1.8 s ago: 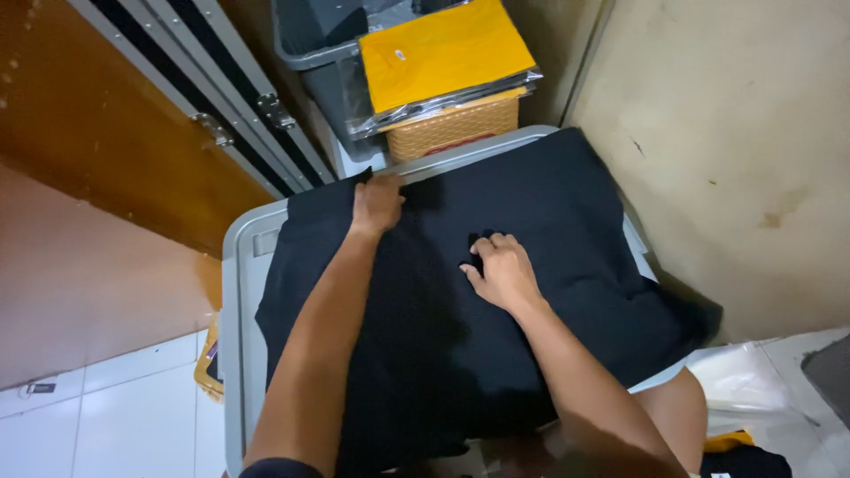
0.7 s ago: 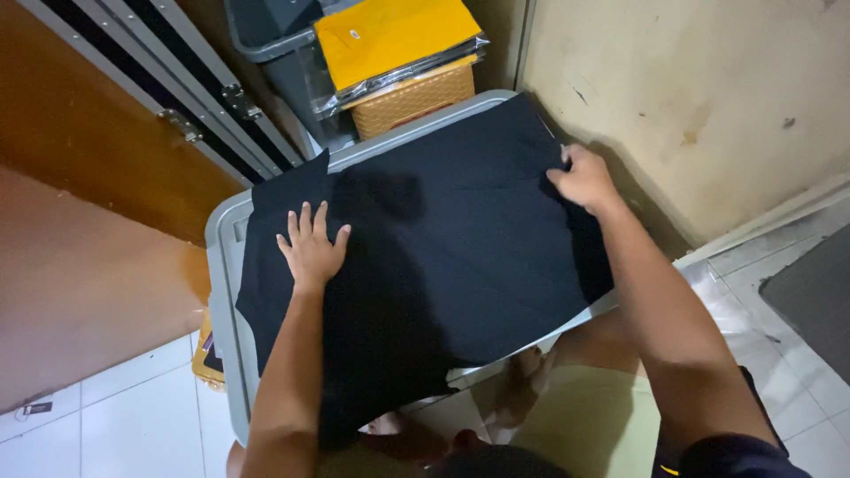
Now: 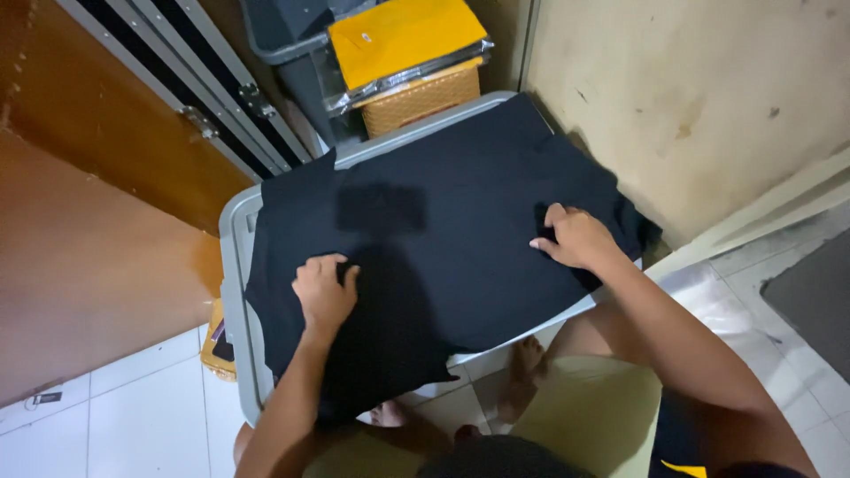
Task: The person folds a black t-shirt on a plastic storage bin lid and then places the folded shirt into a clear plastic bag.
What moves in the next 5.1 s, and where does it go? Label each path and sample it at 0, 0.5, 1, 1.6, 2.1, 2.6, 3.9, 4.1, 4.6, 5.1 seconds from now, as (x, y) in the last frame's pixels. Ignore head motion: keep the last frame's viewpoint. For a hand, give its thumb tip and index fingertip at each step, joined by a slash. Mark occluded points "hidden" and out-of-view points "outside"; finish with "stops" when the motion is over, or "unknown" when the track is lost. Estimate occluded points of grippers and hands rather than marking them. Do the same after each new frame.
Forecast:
left hand: (356, 269)/(342, 262) (282, 267)/(258, 269) (220, 265)/(218, 271) (243, 254)/(228, 262) (381, 232)/(367, 200) (375, 173)/(369, 162) (375, 165)/(359, 156) (365, 164)/(357, 159) (431, 312)/(398, 302) (431, 374)/(400, 356)
right hand: (538, 243)/(553, 227) (533, 244)/(543, 242) (529, 249)/(541, 247) (494, 316)/(509, 307) (486, 217)/(485, 180) (490, 198)/(505, 166) (511, 117)/(515, 108) (518, 106)/(529, 100) (512, 244)/(526, 230) (573, 292)/(579, 276)

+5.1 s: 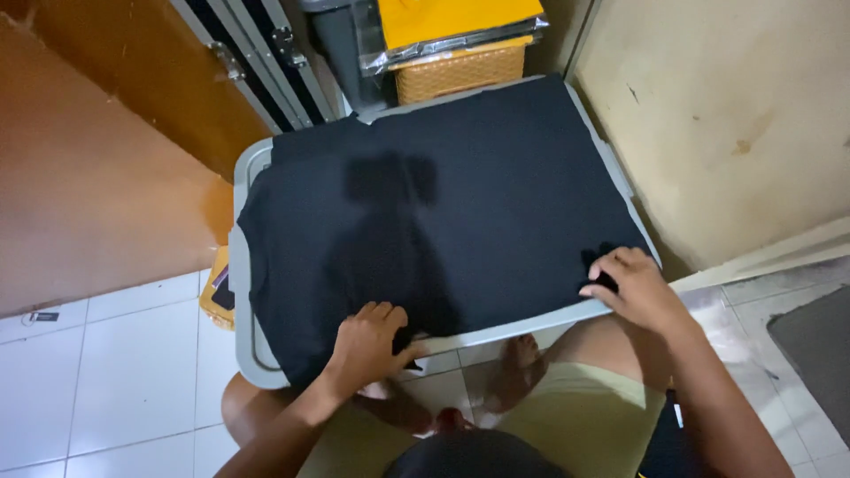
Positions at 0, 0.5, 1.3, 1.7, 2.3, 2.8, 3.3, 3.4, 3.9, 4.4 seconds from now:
left hand: (429, 350)/(399, 327) (393, 332)/(378, 335) (308, 277)/(268, 261) (312, 257)/(288, 228) (420, 352)/(401, 320) (396, 333)/(395, 324) (395, 350)/(394, 340) (394, 351)/(394, 339) (348, 370)/(346, 361) (297, 242)/(290, 242)
right hand: (585, 292)/(594, 277) (604, 286)/(613, 284) (595, 273)/(607, 238) (594, 267)/(608, 236) (532, 296)/(536, 271) (453, 321)/(456, 302) (623, 280)/(605, 272) (634, 279)/(617, 273) (653, 273)/(626, 263) (647, 202)/(644, 197)

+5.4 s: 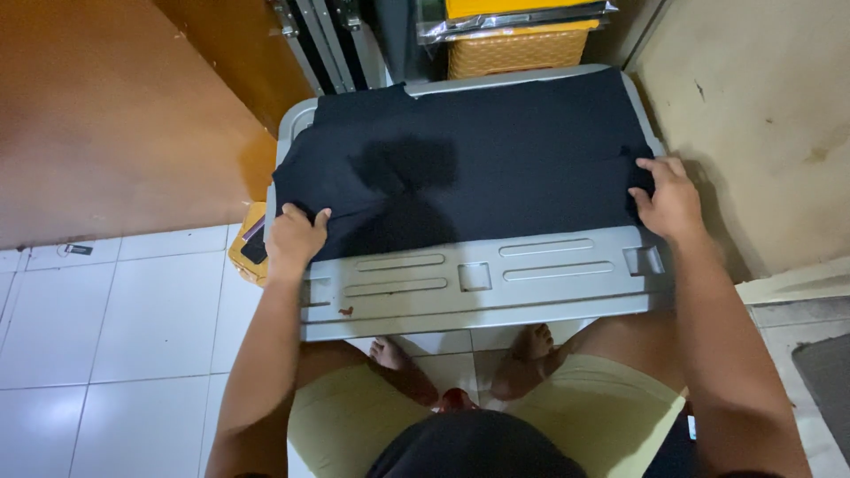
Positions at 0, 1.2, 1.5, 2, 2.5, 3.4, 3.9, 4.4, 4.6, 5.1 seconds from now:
black t-shirt: (471, 173) (482, 217) (492, 216) (486, 211) (478, 209) (477, 208) stops
left hand: (327, 207)/(299, 216) (328, 179)/(315, 161) (332, 157)/(317, 159) (329, 140)/(307, 140) (323, 236)/(290, 229) (308, 231)/(304, 230) (308, 239)/(300, 236) (306, 245)/(285, 248) (306, 248)/(282, 247) (354, 199)/(339, 177)
right hand: (634, 189)/(639, 160) (587, 190)/(588, 163) (531, 180)/(542, 147) (520, 187)/(543, 149) (389, 234)/(381, 219) (396, 217)/(379, 179) (396, 211)/(383, 171) (397, 216)/(389, 175) (398, 215)/(389, 173) (421, 232)/(415, 192)

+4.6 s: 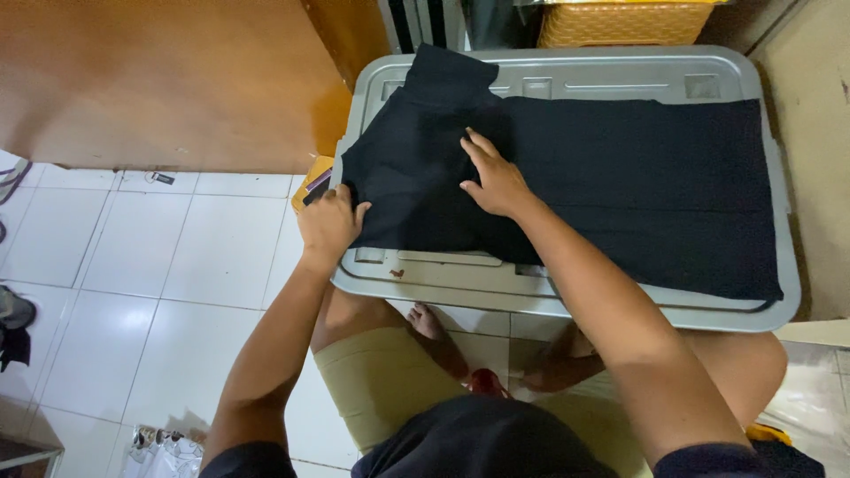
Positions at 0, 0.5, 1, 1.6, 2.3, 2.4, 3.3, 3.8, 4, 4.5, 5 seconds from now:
black t-shirt: (552, 186) (552, 183) (547, 183) (541, 185) (547, 182) (546, 181) (543, 181) (544, 177) (537, 176) (541, 166) (541, 165)
left hand: (367, 204)/(344, 201) (421, 162)/(410, 138) (491, 205)/(486, 197) (487, 198)/(479, 189) (483, 184)/(472, 183) (485, 187)/(473, 183) (490, 189)/(482, 179) (560, 177)/(565, 160) (649, 148)/(658, 133) (735, 115)/(719, 101) (741, 98)/(746, 71)
right hand: (463, 184)/(461, 139) (484, 205)/(484, 163) (539, 209)/(544, 203) (671, 234)/(685, 211) (759, 200)/(768, 192) (754, 196)/(767, 186) (742, 246)/(756, 213) (746, 253)/(798, 240) (743, 260)/(786, 242) (775, 252)/(807, 237) (773, 244)/(798, 239)

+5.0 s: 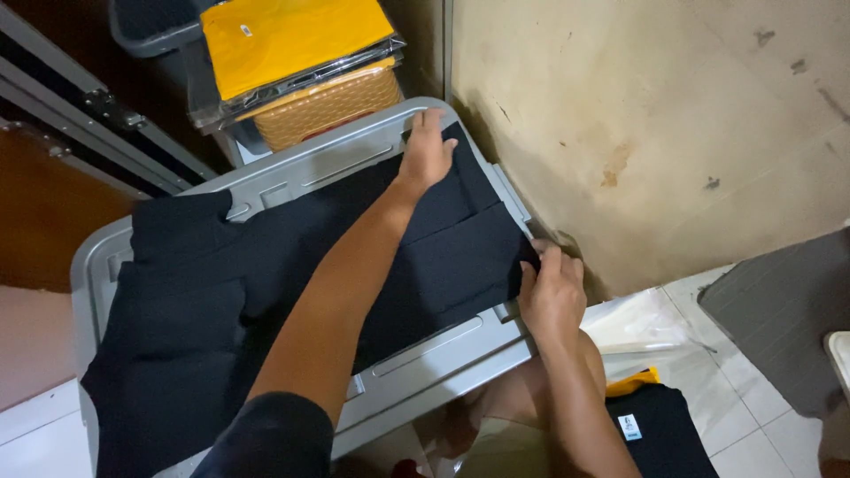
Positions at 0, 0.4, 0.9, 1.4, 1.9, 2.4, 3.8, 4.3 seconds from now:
black t-shirt: (303, 279) (308, 278) (306, 281) (300, 275) (295, 270) (285, 256) (333, 275) (304, 292)
left hand: (451, 136)/(442, 114) (486, 184)/(500, 178) (479, 199)/(482, 193) (463, 179)/(469, 157) (452, 146)/(443, 118) (444, 141)/(457, 132) (312, 300)/(297, 292) (253, 306)/(233, 295)
right hand: (524, 262)/(535, 254) (523, 261)/(525, 253) (525, 271)/(528, 252) (528, 272)/(538, 251) (528, 273)/(543, 248) (532, 275)/(546, 236) (529, 240)/(531, 215) (466, 252)/(458, 220)

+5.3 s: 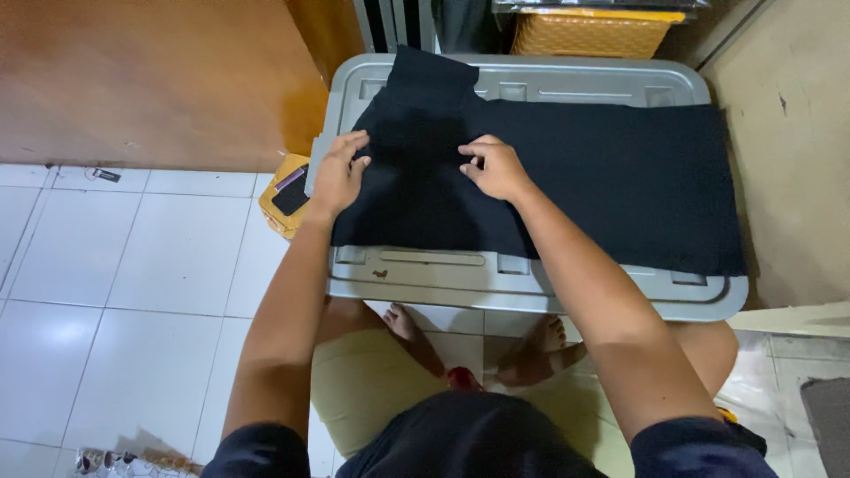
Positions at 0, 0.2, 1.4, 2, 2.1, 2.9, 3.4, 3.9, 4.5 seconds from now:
left hand: (366, 154)/(369, 137) (373, 158)/(368, 149) (332, 221)/(326, 215) (317, 207)/(302, 212) (330, 207)/(308, 210) (315, 197)/(312, 206) (322, 228)/(318, 237) (323, 226)/(325, 229) (323, 217)/(326, 220)
right hand: (465, 166)/(459, 149) (458, 168)/(455, 148) (457, 178)/(449, 157) (429, 190)/(426, 166) (392, 233)/(381, 210) (381, 241)/(375, 229) (438, 246)/(444, 234) (450, 239)/(458, 227) (487, 208)/(491, 194)

